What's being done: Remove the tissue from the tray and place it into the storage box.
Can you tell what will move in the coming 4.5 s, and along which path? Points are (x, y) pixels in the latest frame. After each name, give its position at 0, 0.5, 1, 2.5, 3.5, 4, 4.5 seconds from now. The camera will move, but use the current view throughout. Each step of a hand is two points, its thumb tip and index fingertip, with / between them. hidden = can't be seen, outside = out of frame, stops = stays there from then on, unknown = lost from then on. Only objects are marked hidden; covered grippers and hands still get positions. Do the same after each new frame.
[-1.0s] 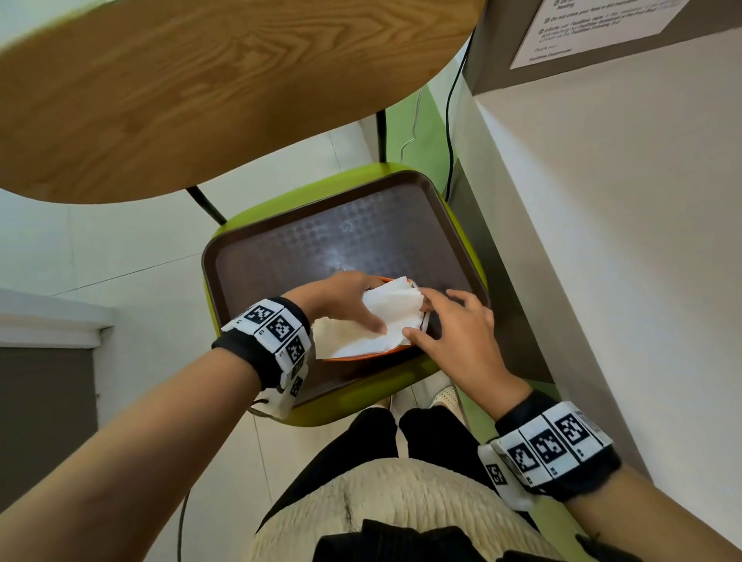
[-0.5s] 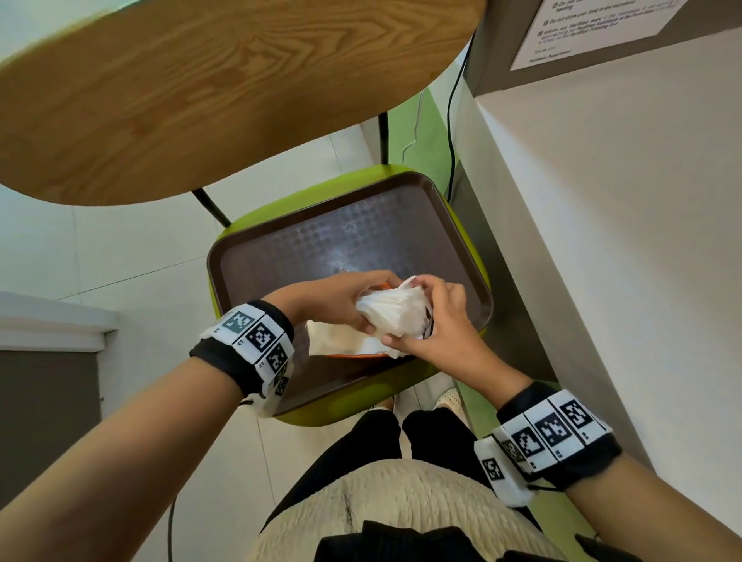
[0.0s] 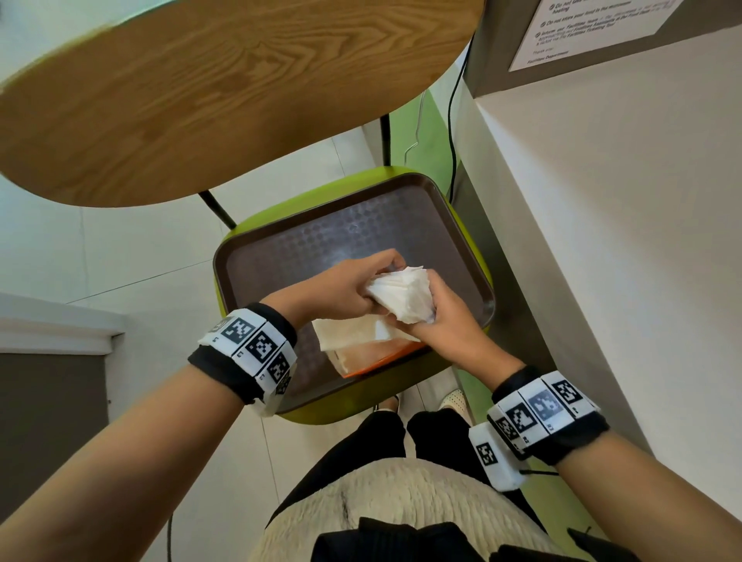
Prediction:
stack of white tissues: (388, 305) (396, 275) (575, 229) outside outside outside outside
left hand: (382, 307)/(401, 277) (397, 272)/(415, 225) (586, 194)/(566, 143) outside outside outside outside
right hand: (387, 319)/(402, 274) (394, 317)/(448, 208) (686, 201)/(627, 201) outside outside outside outside

